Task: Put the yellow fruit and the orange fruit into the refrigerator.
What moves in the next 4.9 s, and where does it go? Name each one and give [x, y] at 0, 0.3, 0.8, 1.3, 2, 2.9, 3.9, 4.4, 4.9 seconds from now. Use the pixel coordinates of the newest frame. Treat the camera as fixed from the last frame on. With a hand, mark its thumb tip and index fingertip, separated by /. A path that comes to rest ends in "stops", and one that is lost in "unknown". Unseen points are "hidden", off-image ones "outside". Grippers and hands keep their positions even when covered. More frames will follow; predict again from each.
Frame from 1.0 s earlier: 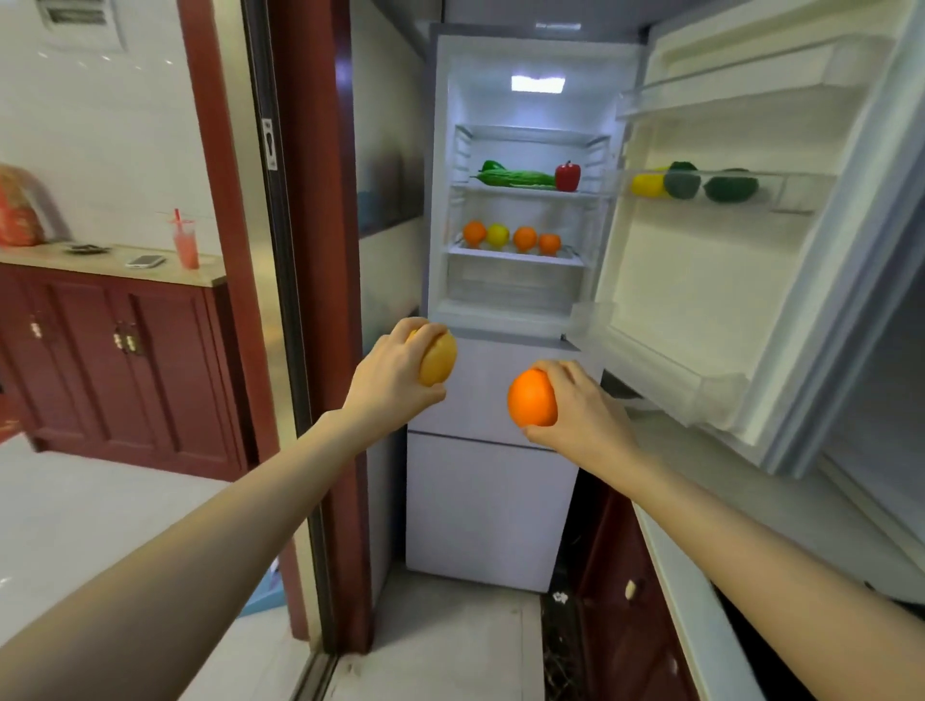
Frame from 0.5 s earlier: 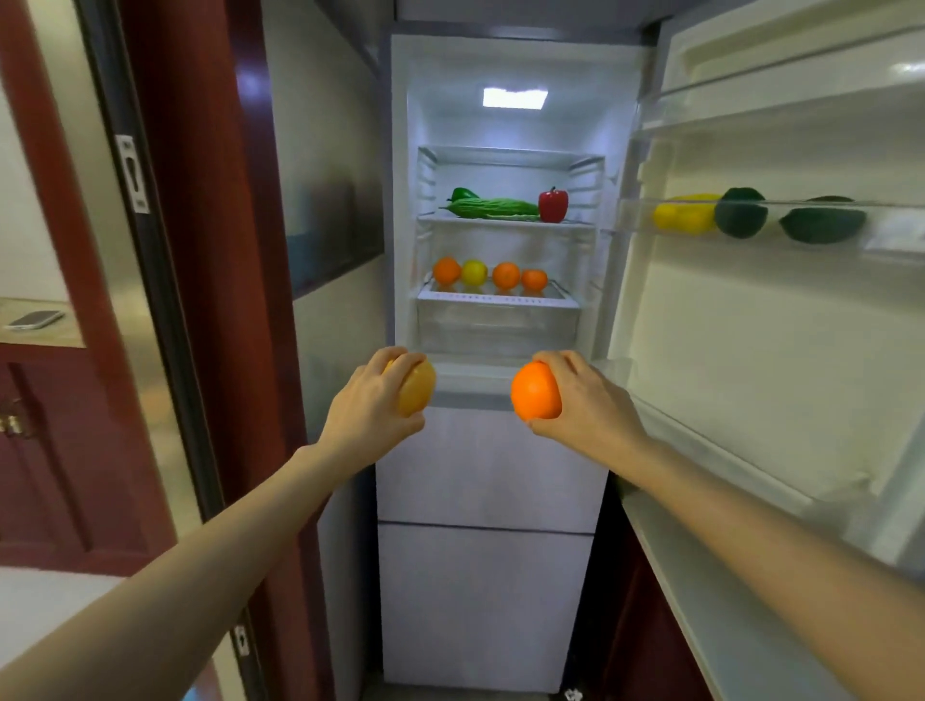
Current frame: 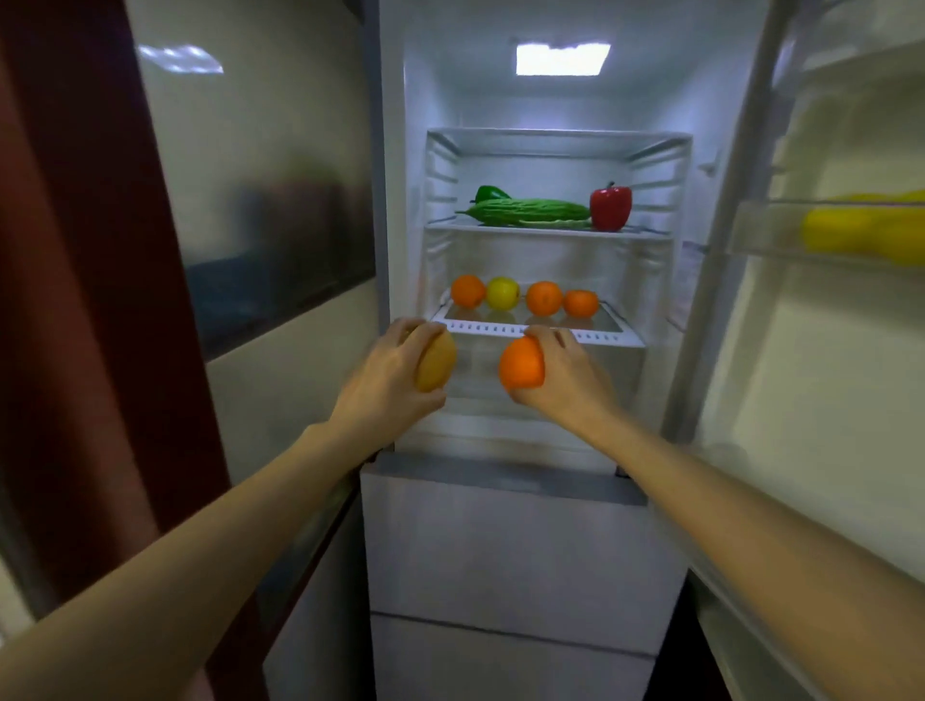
yellow round fruit: [432, 360] [452, 335] [453, 309] [457, 301] [453, 291] [552, 200] [557, 210] stops
orange fruit: [523, 364] [502, 323] [496, 291] [479, 291] [477, 300] stops
left hand: [447, 389]/[443, 324] [461, 358]/[459, 301] [463, 324]/[459, 276] [467, 312]/[464, 270] [462, 307]/[459, 262] [553, 216]/[569, 177] [554, 213]/[555, 195] [510, 332]/[511, 308] [561, 438]/[551, 387]
right hand: [512, 388]/[527, 329] [490, 343]/[511, 297] [485, 304]/[502, 276] [463, 303]/[483, 281] [501, 290]/[509, 272] [601, 231]/[612, 210] [607, 252]/[619, 230] [584, 343]/[600, 326] [672, 478]/[673, 429]

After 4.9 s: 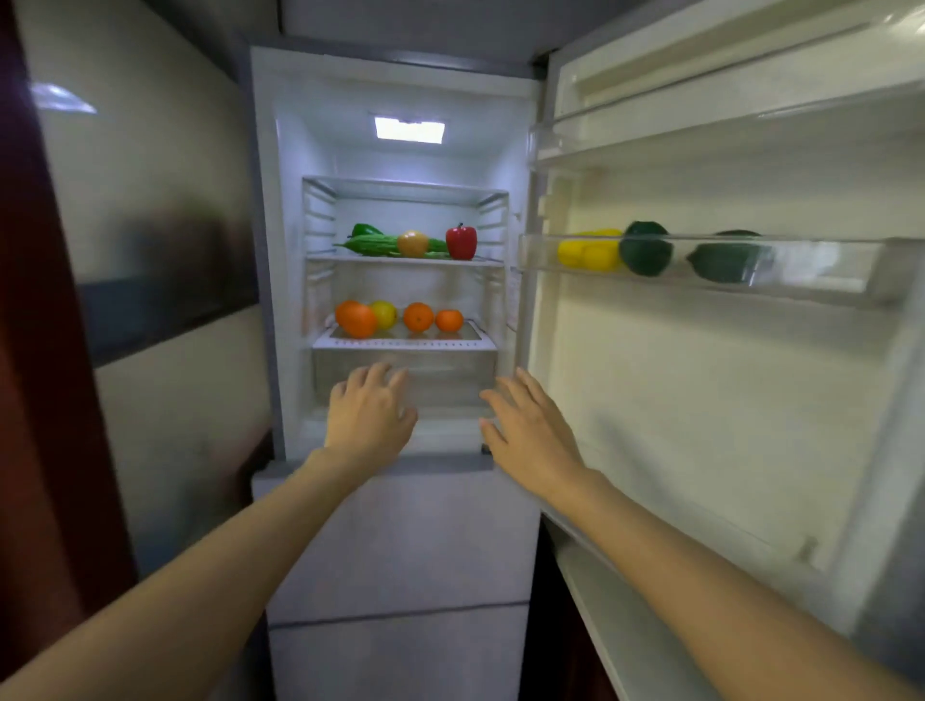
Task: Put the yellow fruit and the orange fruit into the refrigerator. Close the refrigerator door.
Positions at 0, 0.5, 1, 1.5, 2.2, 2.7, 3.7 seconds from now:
upper refrigerator door: [730, 325] [730, 325] [730, 325] [689, 308] [591, 354] [481, 317] [432, 284]
left hand: [413, 401]/[405, 367] [598, 442]/[577, 393] [770, 470]/[746, 410] [727, 484]/[705, 423] [497, 570]/[470, 500] [270, 566]/[255, 496] [195, 450]/[184, 409]
right hand: [484, 415]/[487, 386] [757, 481]/[751, 420] outside outside [724, 624]/[748, 529] [415, 599]/[441, 509] [217, 409]/[230, 346]

